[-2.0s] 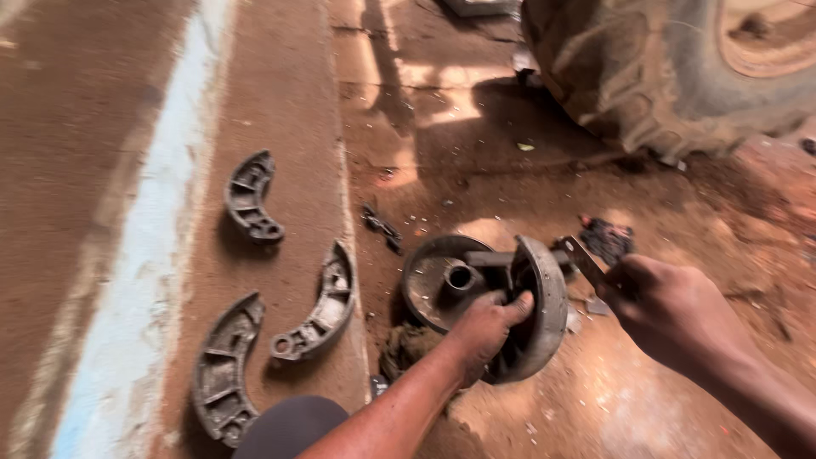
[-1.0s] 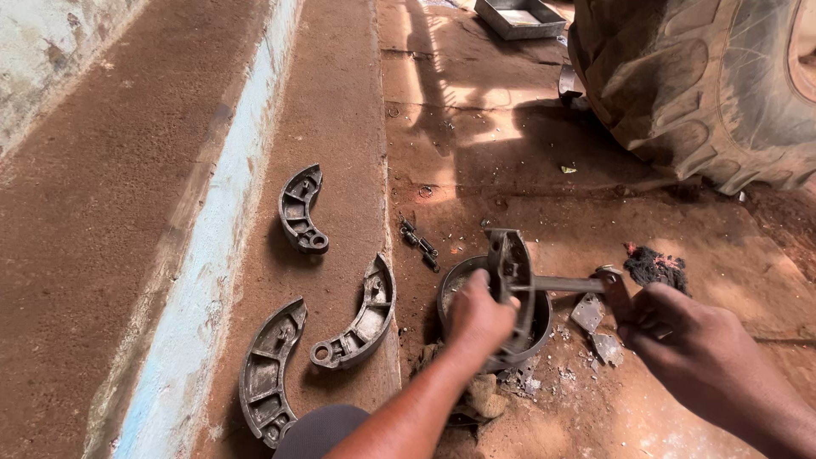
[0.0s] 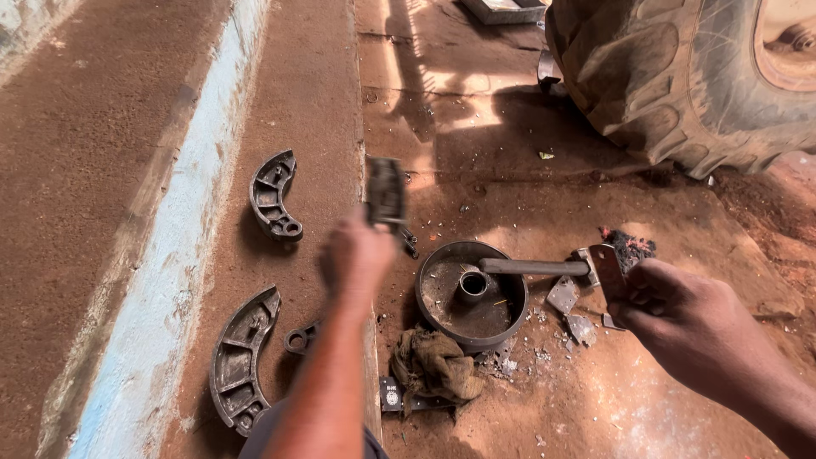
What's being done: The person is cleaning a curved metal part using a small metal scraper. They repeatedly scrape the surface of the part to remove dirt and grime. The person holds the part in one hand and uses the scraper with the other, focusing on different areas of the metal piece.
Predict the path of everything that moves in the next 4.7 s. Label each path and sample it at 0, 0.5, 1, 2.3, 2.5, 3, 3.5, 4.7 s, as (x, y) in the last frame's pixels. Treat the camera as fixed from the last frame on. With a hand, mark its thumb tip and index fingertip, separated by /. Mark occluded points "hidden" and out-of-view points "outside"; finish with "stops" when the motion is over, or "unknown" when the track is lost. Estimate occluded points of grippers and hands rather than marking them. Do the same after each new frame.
flat rusty metal scraper: (609, 275) (628, 272) (669, 269) (615, 281) (622, 284) (640, 264) (653, 255) (531, 310)
curved metal brake shoe: (383, 204) (347, 242) (336, 257) stops
curved metal brake shoe: (237, 362) (237, 362) (237, 362) (237, 362) (237, 362) (233, 354) (358, 274) (511, 311)
curved metal brake shoe: (310, 335) (310, 335) (391, 320) (354, 315) (344, 324) (336, 330) stops
left hand: (379, 232)/(366, 227) (373, 243)/(337, 216) (409, 298)/(383, 309) (371, 312)/(343, 287) (360, 324)/(316, 281) (270, 330)/(224, 322) (330, 213)/(320, 210) (493, 256)/(532, 277)
right hand: (619, 310)/(624, 314) (643, 311)/(641, 308) (676, 307)/(680, 304) (615, 315)/(618, 309) (618, 315)/(626, 309) (642, 297)/(643, 294) (637, 291)/(638, 290) (539, 316)/(528, 320)

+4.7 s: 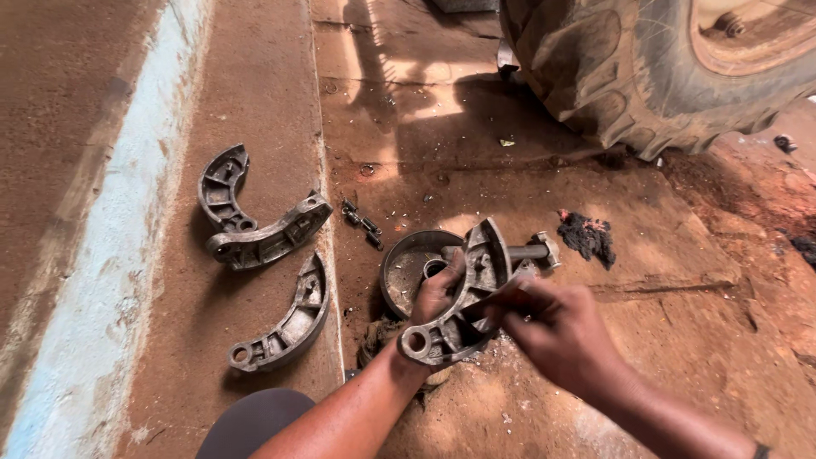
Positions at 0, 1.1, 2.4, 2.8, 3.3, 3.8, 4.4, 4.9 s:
flat rusty metal scraper: (495, 300) (497, 306) (511, 291) (506, 281) (515, 288) (515, 283) (516, 278) (507, 300)
left hand: (458, 247)/(496, 266) (461, 251)/(496, 264) (443, 238)/(484, 252) (446, 239)/(487, 248) (454, 249)/(496, 262) (464, 252)/(500, 271) (447, 246)/(488, 260) (452, 242)/(498, 254)
right hand: (502, 305)/(492, 309) (498, 313)/(487, 311) (513, 306)/(506, 302) (503, 294)/(507, 296) (519, 286)/(516, 297) (513, 283)/(506, 296) (505, 285)/(506, 299) (497, 304)/(495, 305)

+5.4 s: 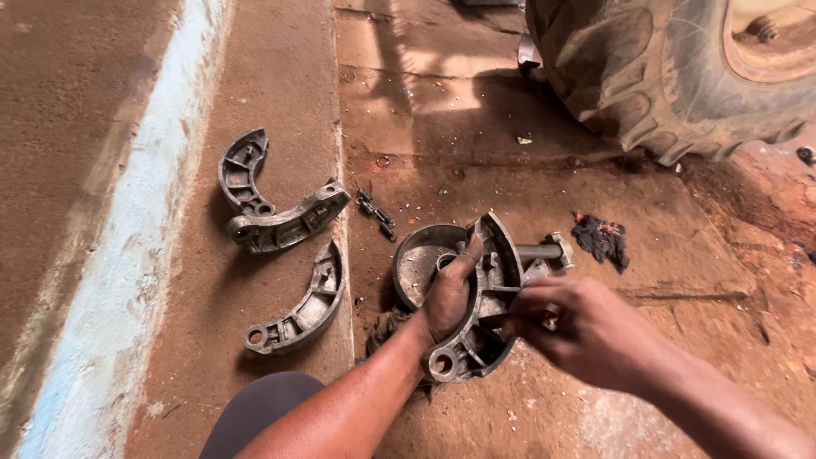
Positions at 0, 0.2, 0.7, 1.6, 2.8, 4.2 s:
flat rusty metal scraper: (514, 317) (513, 313) (512, 294) (513, 295) (534, 297) (526, 294)
curved metal brake shoe: (488, 301) (485, 296) (471, 279) (470, 280) (479, 303) (474, 292)
left hand: (476, 231)/(522, 263) (469, 227)/(524, 249) (426, 226)/(482, 236) (440, 231)/(463, 222) (492, 257)/(515, 283) (479, 246)/(509, 270)
right hand: (513, 327)/(501, 323) (508, 319)/(506, 317) (498, 293)/(492, 302) (508, 299)/(506, 302) (532, 310)/(527, 308) (526, 306)/(521, 302)

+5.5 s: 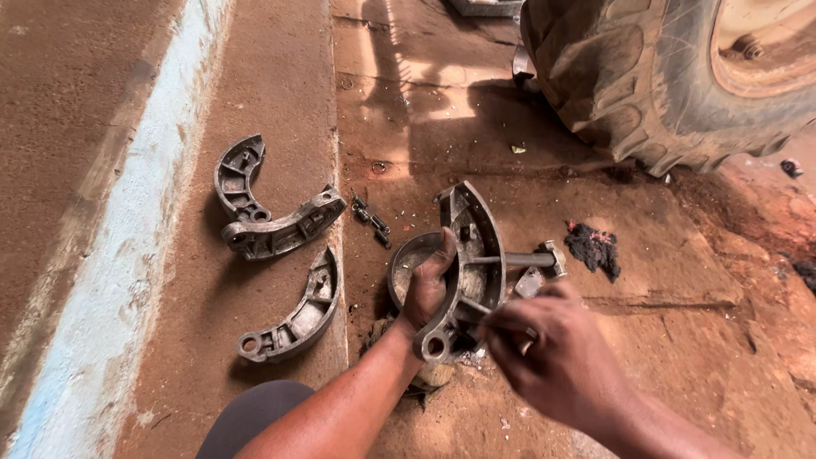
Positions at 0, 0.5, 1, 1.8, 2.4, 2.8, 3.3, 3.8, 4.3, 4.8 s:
flat rusty metal scraper: (502, 328) (494, 325) (505, 317) (503, 308) (508, 310) (508, 316) (507, 317) (517, 309) (502, 310) (502, 323)
curved metal brake shoe: (471, 274) (474, 278) (473, 279) (469, 279) (470, 268) (464, 269) (462, 263) (465, 270) (449, 269) (452, 267)
left hand: (443, 235)/(482, 252) (444, 235)/(486, 253) (446, 233)/(489, 248) (445, 231)/(494, 243) (444, 232)/(473, 221) (452, 228)/(470, 222) (427, 217)/(470, 225) (445, 239)/(461, 243) (425, 243)/(443, 239) (422, 241)/(436, 243)
right hand: (489, 339)/(485, 335) (489, 334)/(487, 332) (487, 325)/(486, 321) (492, 324)/(490, 320) (503, 319)/(501, 318) (513, 321)/(506, 321) (498, 321)/(500, 324) (507, 301)/(512, 334) (497, 305)/(499, 327) (491, 326)/(483, 323)

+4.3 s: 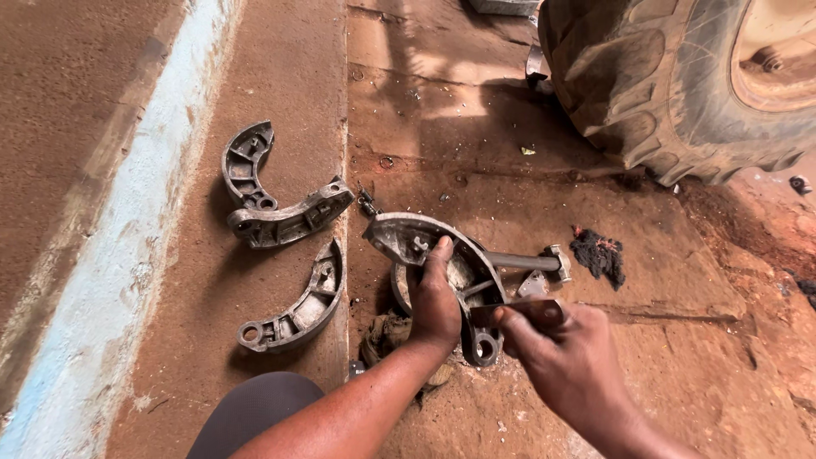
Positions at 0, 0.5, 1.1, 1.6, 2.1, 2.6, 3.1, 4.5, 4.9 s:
flat rusty metal scraper: (515, 314) (516, 326) (527, 328) (515, 308) (531, 296) (543, 294) (549, 290) (556, 291) (543, 295)
curved metal brake shoe: (462, 269) (465, 267) (484, 279) (487, 289) (487, 284) (483, 284) (475, 278) (501, 320) (504, 325)
left hand: (439, 241)/(456, 238) (436, 239)/(449, 242) (464, 243)/(485, 252) (463, 239)/(502, 245) (461, 244)/(471, 235) (448, 240)/(459, 228) (432, 242)/(452, 234) (462, 260)/(509, 268) (469, 257)/(521, 277)
right hand: (511, 308)/(511, 330) (504, 329)/(496, 326) (511, 342)/(503, 333) (519, 306)/(512, 312) (520, 293)/(511, 306) (529, 297)/(519, 309) (533, 295)/(529, 312) (544, 289)/(539, 310) (535, 291)/(530, 316)

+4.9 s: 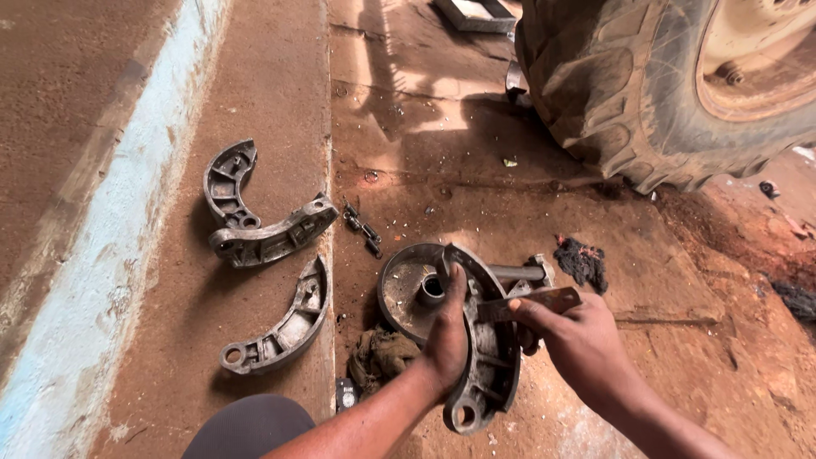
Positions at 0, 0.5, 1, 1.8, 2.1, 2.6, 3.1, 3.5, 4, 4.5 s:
flat rusty metal scraper: (525, 305) (521, 314) (519, 337) (561, 299) (558, 298) (556, 294) (555, 302) (556, 303) (554, 301) (565, 299)
curved metal brake shoe: (488, 335) (493, 345) (487, 344) (508, 374) (506, 371) (506, 371) (505, 377) (500, 374) (502, 374) (497, 356)
left hand: (452, 269)/(504, 287) (454, 268)/(502, 279) (470, 263)/(521, 288) (500, 291)/(538, 326) (495, 293)/(533, 325) (495, 293)/(534, 328) (495, 297)/(537, 323) (493, 294)/(534, 327) (495, 295)/(536, 314) (503, 291)/(518, 342)
right hand: (517, 301)/(513, 326) (515, 324)/(508, 319) (510, 347)/(507, 343) (555, 306)/(550, 303) (547, 307)/(544, 311) (543, 295)/(538, 299) (546, 299)/(536, 296) (542, 307)/(533, 305) (542, 307)/(544, 308) (558, 303)/(551, 313)

